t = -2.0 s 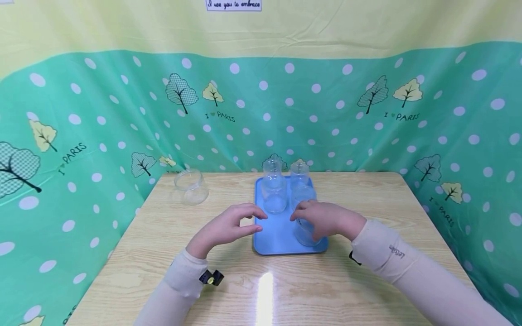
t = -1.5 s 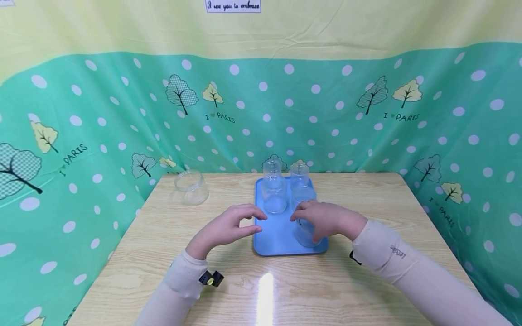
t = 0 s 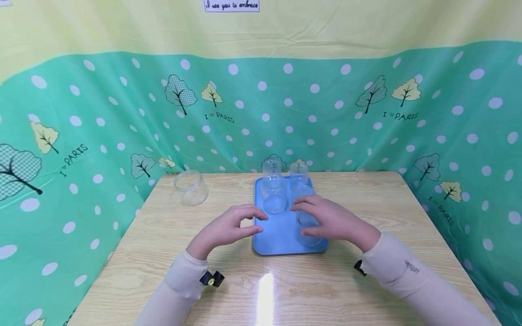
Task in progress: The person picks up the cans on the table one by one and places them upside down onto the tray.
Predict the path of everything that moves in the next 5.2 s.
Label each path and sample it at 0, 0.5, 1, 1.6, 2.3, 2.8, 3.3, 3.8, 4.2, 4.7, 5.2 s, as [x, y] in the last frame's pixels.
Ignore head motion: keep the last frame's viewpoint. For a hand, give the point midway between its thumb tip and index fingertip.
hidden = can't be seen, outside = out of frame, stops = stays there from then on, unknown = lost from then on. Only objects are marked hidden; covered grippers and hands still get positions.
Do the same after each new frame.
left hand: [263, 228] [262, 228] [262, 228] [264, 229] [265, 230] [266, 230] [267, 231] [267, 235] [257, 235] [245, 230] [233, 214]
right hand: [294, 224] [296, 222] [299, 223] [304, 227] [309, 228] [311, 228] [310, 231] stops

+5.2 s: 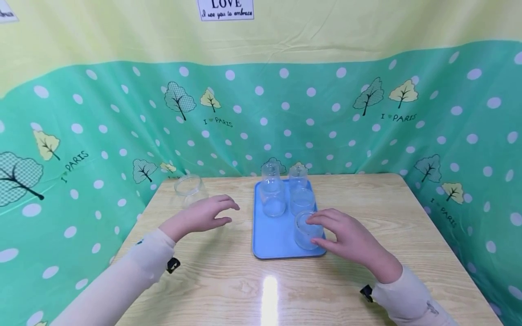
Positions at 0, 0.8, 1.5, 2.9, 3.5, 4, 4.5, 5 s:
clear plastic jar: [191, 192] [191, 192] [191, 192] [193, 192] [193, 192] [193, 191] [195, 192] [204, 191]
left hand: [231, 217] [209, 191] [197, 183] [200, 180] [198, 182] [197, 184] [198, 183] [205, 183]

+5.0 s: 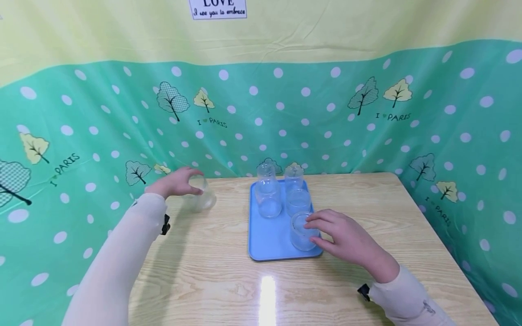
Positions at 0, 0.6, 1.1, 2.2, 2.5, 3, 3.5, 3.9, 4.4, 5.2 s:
clear plastic jar: [198, 193] [208, 195] [215, 199] [228, 211] [230, 214] [238, 221] [243, 224] [244, 223] [247, 221] [256, 220]
left hand: [199, 184] [205, 186] [213, 192] [225, 209] [227, 212] [233, 217] [235, 220] stops

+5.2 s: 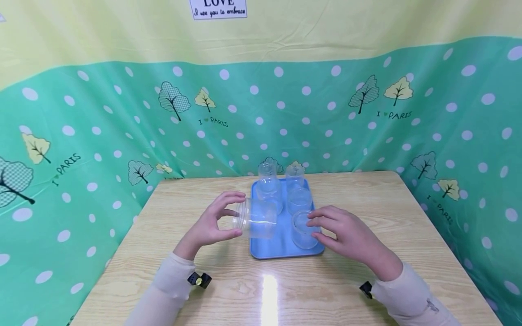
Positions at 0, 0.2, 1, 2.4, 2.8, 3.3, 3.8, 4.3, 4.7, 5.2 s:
right hand: [308, 234] [308, 234] [307, 234] [298, 226] [289, 224] [277, 223] [276, 224] [278, 228] stops

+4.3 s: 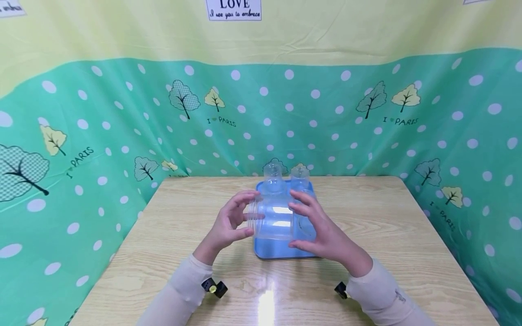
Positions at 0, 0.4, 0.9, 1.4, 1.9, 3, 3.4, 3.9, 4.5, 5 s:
clear plastic jar: [272, 217] [272, 219] [273, 219] [274, 218] [275, 217] [276, 217] [275, 215] [277, 212] [277, 208] [273, 208]
left hand: [252, 214] [253, 215] [254, 214] [255, 215] [255, 215] [251, 212] [247, 210] [246, 208] [241, 206] [237, 201]
right hand: [287, 227] [286, 228] [287, 227] [289, 227] [289, 227] [291, 225] [290, 225] [293, 221] [289, 215] [283, 211]

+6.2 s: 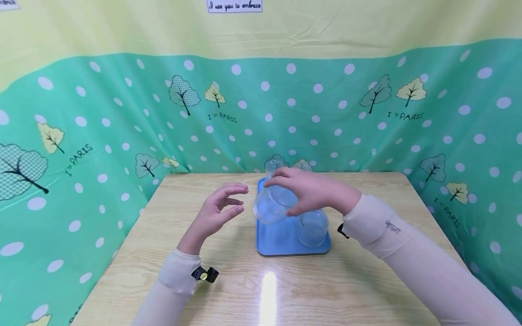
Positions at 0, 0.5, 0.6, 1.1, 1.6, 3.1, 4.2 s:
clear plastic jar: [275, 203] [275, 208] [274, 209] [274, 213] [273, 219] [275, 227] [274, 229]
right hand: [272, 202] [268, 207] [268, 209] [267, 213] [264, 220] [267, 227] [265, 230]

